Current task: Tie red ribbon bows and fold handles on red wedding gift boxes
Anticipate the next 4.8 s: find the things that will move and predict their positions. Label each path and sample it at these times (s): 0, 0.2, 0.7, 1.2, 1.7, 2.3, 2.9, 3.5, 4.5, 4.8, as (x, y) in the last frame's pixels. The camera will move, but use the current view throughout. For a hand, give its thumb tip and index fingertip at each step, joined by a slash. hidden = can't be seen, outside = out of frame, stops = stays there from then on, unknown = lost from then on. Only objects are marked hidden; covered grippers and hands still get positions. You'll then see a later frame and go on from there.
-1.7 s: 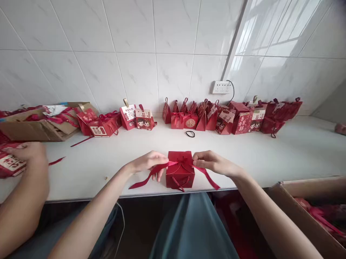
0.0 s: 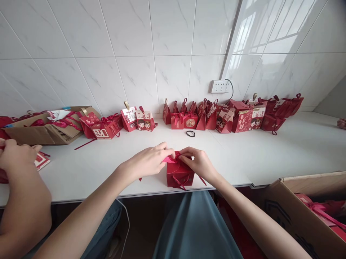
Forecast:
left hand: (165, 159)/(172, 160) (172, 156)/(172, 163) (182, 146)/(181, 151) (177, 159)/(176, 161) (179, 155)/(182, 160) (178, 155)/(179, 164) (176, 153)/(179, 162) (172, 161)/(173, 167) (171, 165)/(171, 173) (171, 165)/(170, 174)
right hand: (180, 157)/(178, 156) (181, 157)/(177, 156) (180, 159)/(181, 156) (181, 154)/(188, 154) (182, 153)/(185, 156) (182, 156)/(185, 158) (184, 160)/(184, 162) (201, 164)/(191, 165) (191, 164)/(197, 172) (195, 164)/(202, 171)

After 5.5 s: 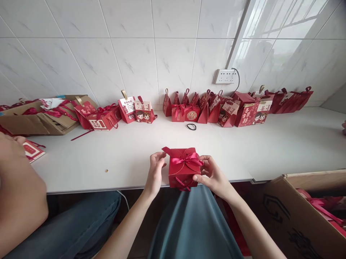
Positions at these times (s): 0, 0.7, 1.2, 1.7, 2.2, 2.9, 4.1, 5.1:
red gift box with ribbon bow and cord handles: (183, 168) (180, 164) (182, 165) (187, 170) (185, 172) (186, 173) (185, 178) (186, 180)
left hand: (162, 158)/(163, 156) (162, 151)/(163, 145) (172, 159)/(174, 159) (175, 202)/(172, 204) (175, 160)/(176, 161) (174, 156)/(171, 165) (167, 164)/(166, 175) (169, 171)/(165, 186)
right hand: (195, 176)/(198, 162) (205, 164)/(202, 158) (183, 172)/(184, 155) (193, 181)/(187, 158) (184, 183)/(178, 172) (203, 180)/(196, 183) (193, 156)/(200, 167) (196, 160)/(204, 176)

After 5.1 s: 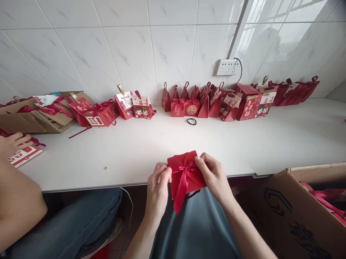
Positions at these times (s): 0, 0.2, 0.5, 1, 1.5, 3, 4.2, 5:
red gift box with ribbon bow and cord handles: (185, 176) (186, 173) (186, 173) (186, 171) (189, 169) (202, 169) (231, 174) (224, 180)
left hand: (168, 167)/(165, 183) (169, 168)/(166, 185) (174, 166)/(165, 183) (172, 162)/(166, 179) (173, 159)/(170, 175) (207, 191)/(220, 193) (244, 208)/(274, 215) (195, 176)/(200, 175)
right hand: (196, 156)/(204, 171) (197, 154)/(204, 168) (195, 155)/(202, 169) (197, 154)/(202, 168) (204, 152)/(206, 165) (199, 183)/(228, 151) (228, 189)/(272, 156) (217, 200)/(253, 163)

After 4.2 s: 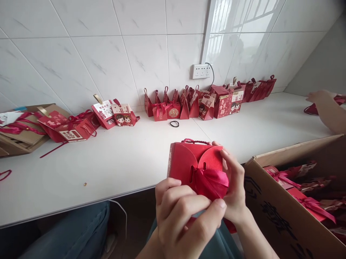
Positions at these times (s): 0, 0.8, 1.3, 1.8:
red gift box with ribbon bow and cord handles: (196, 173) (188, 179) (278, 173) hidden
left hand: (205, 201)/(222, 203) (164, 180)/(166, 178) (190, 164)/(190, 161) (187, 165)/(186, 164)
right hand: (197, 186)/(223, 152) (190, 198)/(209, 161) (295, 170)/(252, 160) unknown

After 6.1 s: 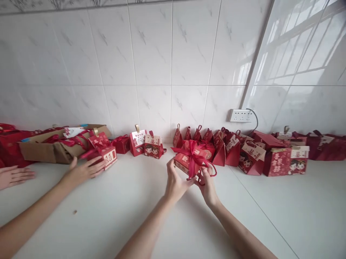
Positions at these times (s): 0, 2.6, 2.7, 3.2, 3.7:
red gift box with ribbon bow and cord handles: (193, 160) (204, 166) (207, 164) (198, 171) (193, 176)
left hand: (187, 173)/(179, 159) (201, 190)/(201, 190) (202, 194)/(204, 196) (178, 167)/(178, 170) (177, 167)/(178, 162)
right hand: (204, 168)/(202, 161) (209, 171)/(216, 164) (210, 171)/(221, 162) (207, 171)/(204, 168) (200, 175)/(199, 171)

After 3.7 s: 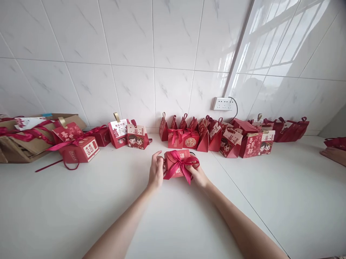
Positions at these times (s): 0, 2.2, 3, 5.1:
red gift box with ribbon bow and cord handles: (178, 164) (206, 147) (203, 149) (186, 153)
left hand: (161, 156)/(162, 151) (134, 158)/(138, 148) (190, 187)/(192, 180) (128, 160)/(128, 156)
right hand: (184, 162)/(183, 159) (212, 151)/(210, 152) (210, 152)/(207, 153) (197, 152)/(194, 153)

